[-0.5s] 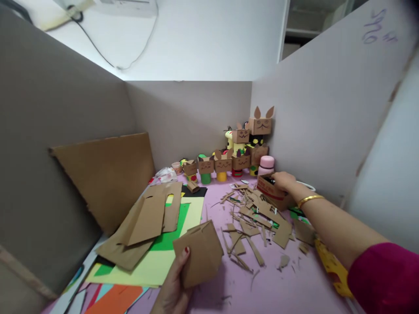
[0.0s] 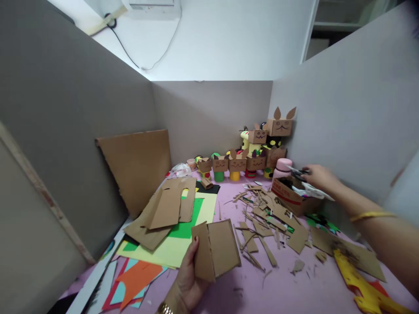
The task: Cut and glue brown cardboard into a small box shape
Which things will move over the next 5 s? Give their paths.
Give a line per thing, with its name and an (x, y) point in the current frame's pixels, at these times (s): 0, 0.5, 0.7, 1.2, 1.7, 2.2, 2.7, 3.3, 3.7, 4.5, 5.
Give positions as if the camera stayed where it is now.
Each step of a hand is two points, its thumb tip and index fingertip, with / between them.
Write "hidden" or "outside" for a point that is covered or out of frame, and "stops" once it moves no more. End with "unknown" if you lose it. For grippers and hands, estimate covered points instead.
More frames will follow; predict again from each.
small brown cardboard box: (216, 249) (215, 246) (212, 242) (216, 243) (224, 248) (229, 252) (233, 255) (234, 257) (236, 260) (238, 262) (239, 263)
small black-handled scissors: (298, 173) (257, 234) (255, 245) (268, 249) (265, 266) (268, 275) (266, 276) (267, 279) stops
left hand: (205, 236)/(211, 237) (206, 238)/(210, 232) (207, 235)/(209, 227) (215, 242)/(202, 221) (226, 253)/(215, 225) (231, 260)/(222, 229) (236, 265)/(228, 233) (236, 267)/(229, 234) (237, 270)/(230, 236) (241, 274)/(231, 236) (241, 276)/(232, 239)
right hand: (296, 169)/(296, 167) (265, 240)/(253, 233) (258, 248)/(248, 236) (259, 255)/(255, 245) (268, 287)/(252, 261) (268, 294)/(255, 269) (268, 290)/(257, 273) (267, 302)/(260, 280) (266, 308)/(265, 283) (266, 297)/(263, 275) (264, 298)/(270, 282)

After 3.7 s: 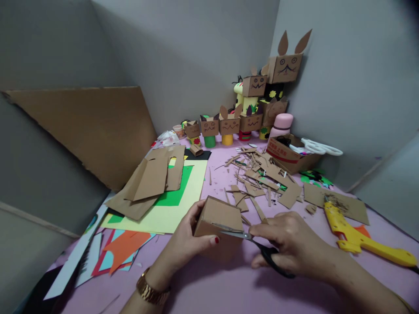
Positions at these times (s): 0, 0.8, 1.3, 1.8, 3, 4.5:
small brown cardboard box: (219, 227) (222, 228) (222, 229) (222, 229) (229, 229) (204, 220)
small black-handled scissors: (254, 242) (253, 240) (253, 240) (254, 240) (257, 222) (254, 210)
left hand: (219, 237)/(214, 203) (224, 241)/(215, 203) (223, 243)/(216, 206) (224, 244)/(218, 208) (197, 211)/(221, 204) (197, 224)/(190, 198)
right hand: (249, 267)/(250, 242) (250, 255)/(248, 236) (248, 256)/(255, 241) (247, 253)/(258, 244) (242, 251)/(244, 205) (243, 223)/(239, 201)

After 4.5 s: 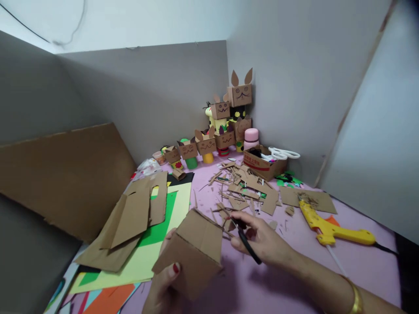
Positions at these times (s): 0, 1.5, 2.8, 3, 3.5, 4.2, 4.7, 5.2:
small brown cardboard box: (191, 253) (184, 252) stops
small black-handled scissors: (238, 229) (232, 242) (236, 243) (235, 243) (236, 242) (237, 244) stops
left hand: (182, 261)/(175, 231) (177, 264)/(169, 233) (173, 261)/(169, 239) (173, 262)/(170, 240) (178, 266)/(168, 237) (167, 259)/(164, 237) (170, 261)/(167, 245) (170, 262)/(165, 250)
right hand: (229, 247)/(224, 223) (230, 261)/(225, 239) (231, 263)/(229, 248) (231, 264)/(232, 249) (232, 266)/(226, 248) (231, 270)/(227, 249) (231, 275)/(233, 259) (228, 273)/(235, 263)

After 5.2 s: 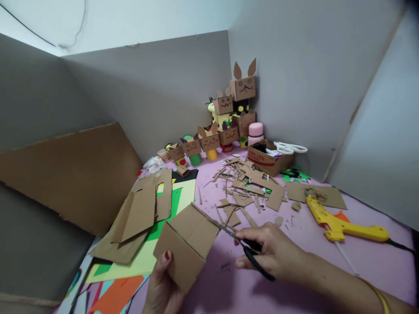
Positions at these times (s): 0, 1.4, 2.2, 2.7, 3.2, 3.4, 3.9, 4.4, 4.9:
small brown cardboard box: (187, 247) (189, 247) (194, 249) (197, 250) (198, 251) (197, 250) (197, 250) (208, 260) (218, 265)
small black-handled scissors: (242, 242) (241, 240) (240, 240) (242, 238) (241, 239) (241, 239) (242, 242) (250, 217) (251, 225)
thin cardboard sliver: hidden hidden hidden hidden hidden hidden hidden (237, 224) (380, 252)
left hand: (176, 256)/(171, 244) (180, 252)/(178, 231) (183, 253)/(186, 231) (188, 260)/(191, 242) (188, 259)/(189, 245) (187, 258)/(188, 234) (186, 260)/(185, 237) (197, 264)/(198, 233) (209, 265)/(209, 227)
right hand: (233, 267)/(240, 257) (234, 264)/(235, 249) (231, 260)/(245, 257) (238, 263)/(237, 247) (233, 261)/(244, 254) (234, 257)/(241, 253) (235, 267)/(230, 252) (236, 234)/(237, 219) (237, 239)/(237, 223)

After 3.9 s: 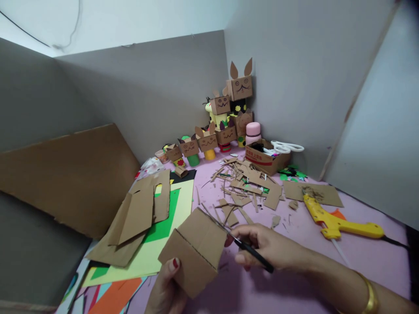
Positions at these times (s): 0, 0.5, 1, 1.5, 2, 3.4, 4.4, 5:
small brown cardboard box: (194, 251) (205, 260) (216, 266) (210, 260) (190, 249) (186, 247) (183, 245) (191, 248)
small black-handled scissors: (239, 242) (247, 216) (248, 225) (254, 217) (246, 212) (237, 237) stops
thin cardboard sliver: hidden (234, 224) (374, 249) stops
left hand: (183, 261)/(182, 238) (194, 265)/(195, 234) (206, 266)/(206, 228) (202, 261)/(204, 241) (181, 256)/(177, 239) (181, 256)/(175, 244) (175, 250)/(169, 237) (184, 254)/(180, 240)
right hand: (232, 267)/(227, 252) (233, 234)/(234, 219) (234, 240)/(235, 223) (234, 231)/(242, 217) (238, 222)/(238, 208) (233, 255)/(233, 247) (231, 257)/(235, 249) (232, 255)/(233, 246)

